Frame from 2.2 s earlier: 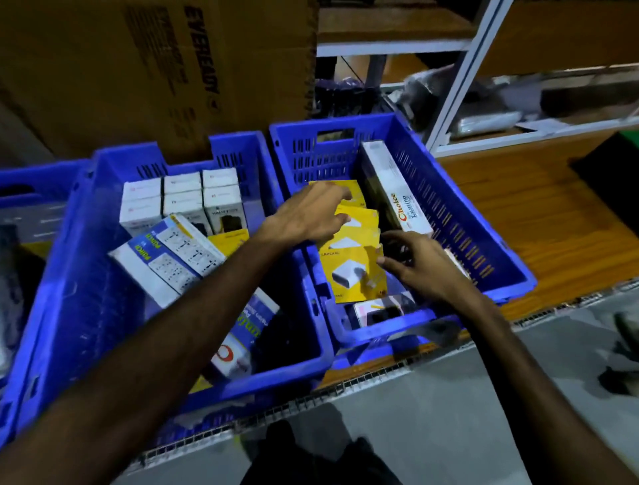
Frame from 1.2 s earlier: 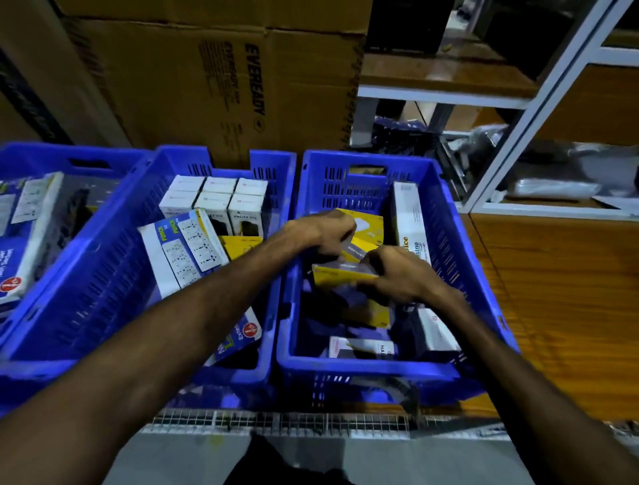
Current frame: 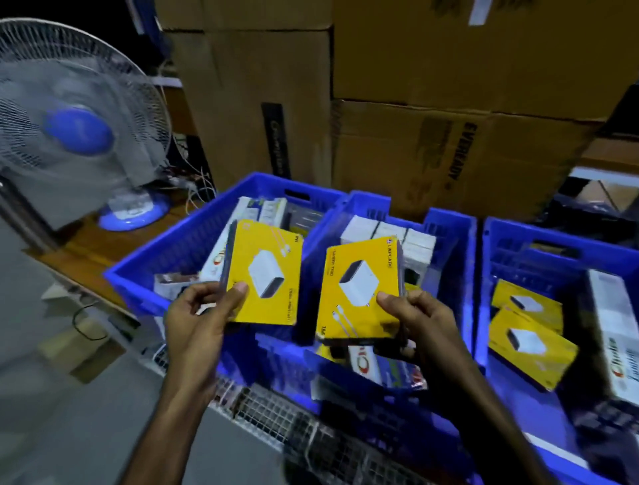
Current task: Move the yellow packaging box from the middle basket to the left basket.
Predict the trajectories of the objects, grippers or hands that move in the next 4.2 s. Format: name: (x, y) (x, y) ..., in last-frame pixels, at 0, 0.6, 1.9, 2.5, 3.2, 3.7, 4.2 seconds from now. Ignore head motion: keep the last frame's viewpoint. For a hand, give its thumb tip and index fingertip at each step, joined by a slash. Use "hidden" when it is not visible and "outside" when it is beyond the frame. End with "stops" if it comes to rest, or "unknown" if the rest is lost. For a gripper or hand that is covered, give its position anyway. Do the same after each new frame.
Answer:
yellow Lapcare box: (359, 288) (275, 218) hidden hidden hidden hidden hidden
yellow Lapcare box: (264, 273) (202, 236) (222, 226) stops
yellow Lapcare box: (529, 345) (529, 345) (529, 345) (529, 345) (511, 336) (513, 349) (583, 323)
yellow Lapcare box: (527, 303) (527, 303) (527, 303) (527, 303) (527, 303) (521, 298) (515, 292)
left hand: (246, 283)/(227, 288) (188, 226)/(170, 231) (447, 315)/(441, 309) (539, 311)/(533, 305) (510, 295)/(530, 273) unknown
right hand: (375, 297)/(391, 308) (282, 205)/(302, 210) (505, 338)/(500, 339) (559, 371)/(561, 366) (531, 350)/(543, 313) (551, 346)/(554, 335) (600, 334)/(610, 364)

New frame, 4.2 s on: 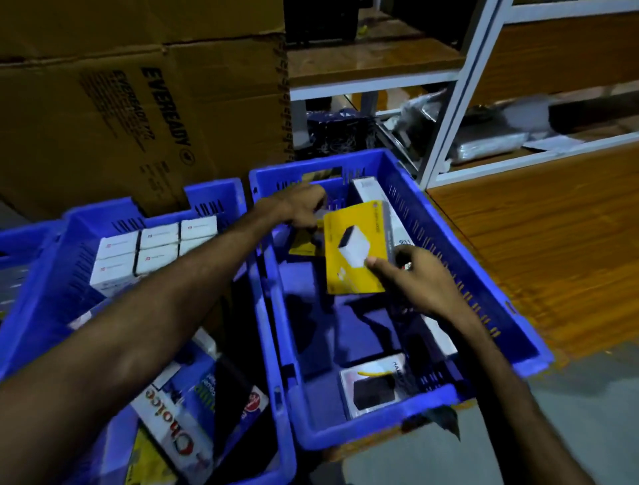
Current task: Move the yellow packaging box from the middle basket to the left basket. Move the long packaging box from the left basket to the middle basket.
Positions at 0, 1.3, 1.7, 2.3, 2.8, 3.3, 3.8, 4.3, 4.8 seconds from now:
yellow Lapcare box: (356, 247) outside outside stops
yellow Lapcare box: (308, 238) outside outside outside stops
long Choice extension socket box: outside outside outside outside outside outside (74, 241) (333, 278) (319, 279)
left hand: (319, 234)/(318, 213) outside outside outside outside outside (38, 331)/(58, 276) (257, 288)/(266, 284) (202, 319)/(206, 313)
right hand: (367, 257)/(385, 274) outside outside outside outside outside (163, 350)/(189, 297) (362, 287)/(366, 295) (348, 297)/(349, 311)

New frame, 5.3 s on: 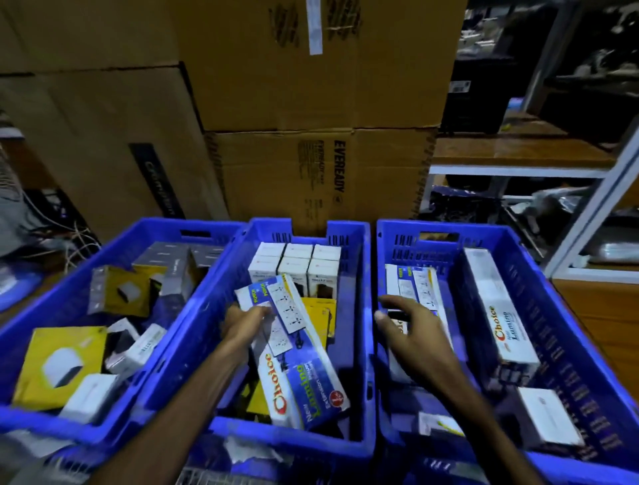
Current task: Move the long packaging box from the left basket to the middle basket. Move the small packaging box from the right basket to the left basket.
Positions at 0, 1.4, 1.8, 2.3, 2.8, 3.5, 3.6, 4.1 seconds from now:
long Choice extension socket box: (292, 352) (419, 261) (431, 321) (431, 312) (430, 301) stops
small white and orange 65W box: (441, 427) (441, 427) (441, 427) (441, 427) (469, 428) (479, 426) (487, 425) (422, 324)
small white and orange 65W box: (545, 420) (545, 420) (545, 420) (545, 420) (542, 415) (538, 408) (542, 393) (518, 284)
left hand: (271, 311)/(259, 310) (286, 278)/(304, 282) (334, 314)/(340, 315) (422, 366)/(421, 363) (454, 427)/(454, 408) (468, 424)/(492, 411) (475, 426)/(495, 407) (422, 341)/(419, 301)
right hand: (375, 314)/(377, 303) (420, 317)/(416, 312) (460, 332)/(453, 351) (470, 331)/(483, 369) (521, 399)/(536, 374) (530, 389)/(553, 369) (542, 375)/(565, 357) (550, 314)/(558, 297)

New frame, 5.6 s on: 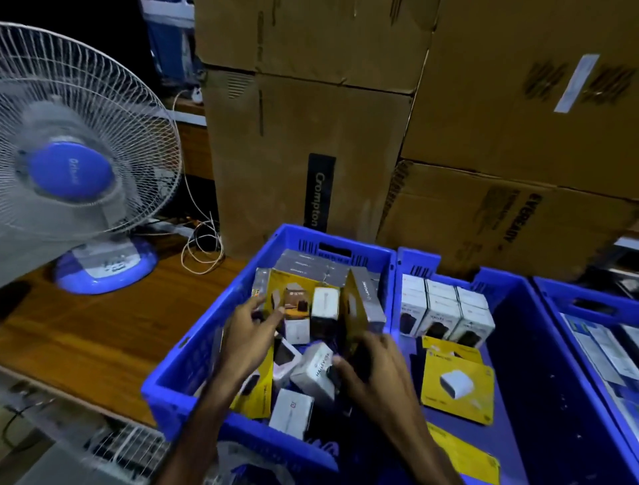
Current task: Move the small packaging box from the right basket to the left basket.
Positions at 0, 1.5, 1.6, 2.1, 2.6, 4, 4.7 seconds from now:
yellow Lapcare box: (457, 385) (457, 385) (457, 385) (457, 385) (457, 385) (483, 354) (295, 275)
small white and orange 65W box: (297, 313) (293, 327) (299, 323) (368, 265) (415, 384) (408, 377) (408, 377)
small white and orange 65W box: (324, 310) hidden hidden (421, 280) (491, 444) (530, 464) (530, 464)
left hand: (283, 307)/(277, 296) (298, 337)/(303, 303) (300, 335)/(305, 301) (364, 289)/(374, 230) (426, 393)/(439, 353) (453, 346)/(447, 306) (292, 269)/(269, 264)
right hand: (333, 358)/(344, 341) (317, 298)/(317, 285) (313, 300)/(313, 277) (420, 254)/(442, 220) (492, 399)/(489, 378) (491, 339)/(505, 341) (419, 322)/(408, 308)

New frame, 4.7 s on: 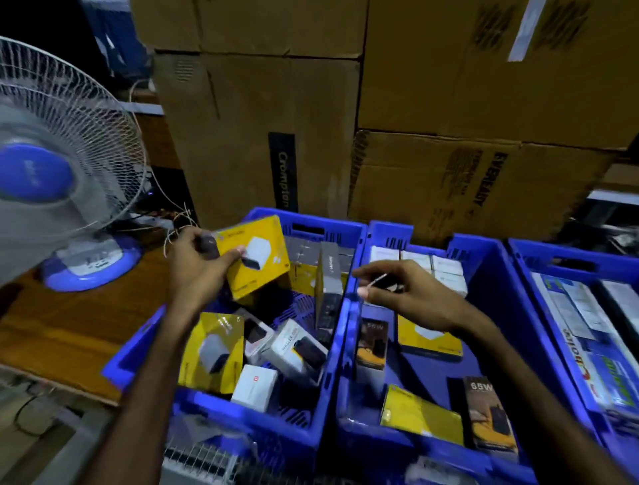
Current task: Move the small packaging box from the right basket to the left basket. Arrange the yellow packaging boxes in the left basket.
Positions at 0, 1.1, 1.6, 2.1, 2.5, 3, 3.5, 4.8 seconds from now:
yellow Lapcare box: (252, 256) (261, 288) stops
yellow Lapcare box: (429, 335) (417, 330) (417, 329) (423, 337) (437, 324) (342, 254) (305, 285) (302, 304)
yellow Lapcare box: (421, 415) (421, 415) (433, 420) (447, 426) (422, 372) (269, 276) (274, 275) (286, 294)
small white and orange 65W box: (256, 335) (256, 335) (256, 335) (256, 335) (256, 335) (256, 335) (256, 335) (269, 354)
left hand: (243, 250)/(219, 246) (416, 427)/(421, 390) unknown
right hand: (358, 290)/(352, 278) (434, 327)/(438, 322) (437, 326)/(445, 313) (443, 351)/(453, 315) (457, 325)/(470, 321) (359, 255)/(376, 260) (302, 253)/(313, 249) (286, 348)/(291, 334)

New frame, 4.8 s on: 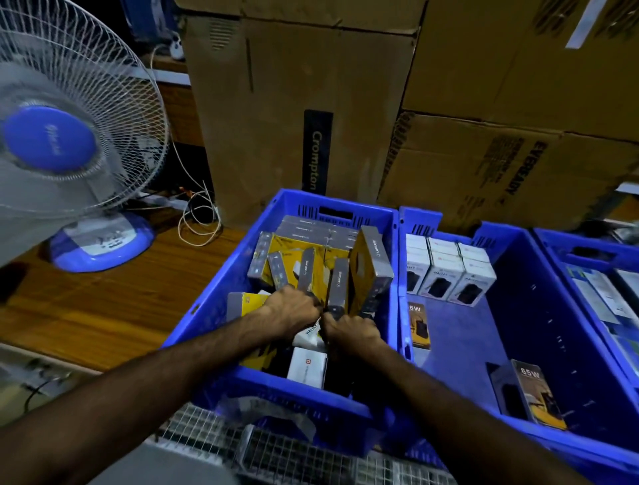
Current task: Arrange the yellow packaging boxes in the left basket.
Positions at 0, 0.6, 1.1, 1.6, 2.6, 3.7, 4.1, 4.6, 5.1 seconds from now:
yellow Lapcare box: (250, 325) (250, 325) (250, 325) (250, 325) (250, 325) (250, 325) (250, 325) (250, 325) (265, 342)
small white and orange 65W box: (308, 337) (302, 269) (409, 279) (458, 308) (439, 327) stops
small white and orange 65W box: hidden (360, 255) (484, 298) (499, 333) (483, 331) stops
small white and orange 65W box: (308, 367) (308, 367) (308, 367) (308, 367) (308, 368) (459, 290) (443, 373) (473, 383) (473, 383)
left hand: (296, 326)/(312, 310) (297, 275)/(295, 228) (401, 264)/(383, 234) (464, 277)/(455, 268) (262, 293)/(266, 288) (268, 294)/(270, 292) (269, 298)/(275, 290) (324, 320)/(328, 315) (270, 327)/(269, 320)
right hand: (329, 331)/(330, 317) (365, 268)/(382, 240) (503, 317)/(509, 297) (509, 314)/(535, 309) (313, 377)/(292, 340) (485, 305)/(488, 273) (459, 370)/(455, 353) (446, 331)/(438, 313) (296, 357)/(294, 332)

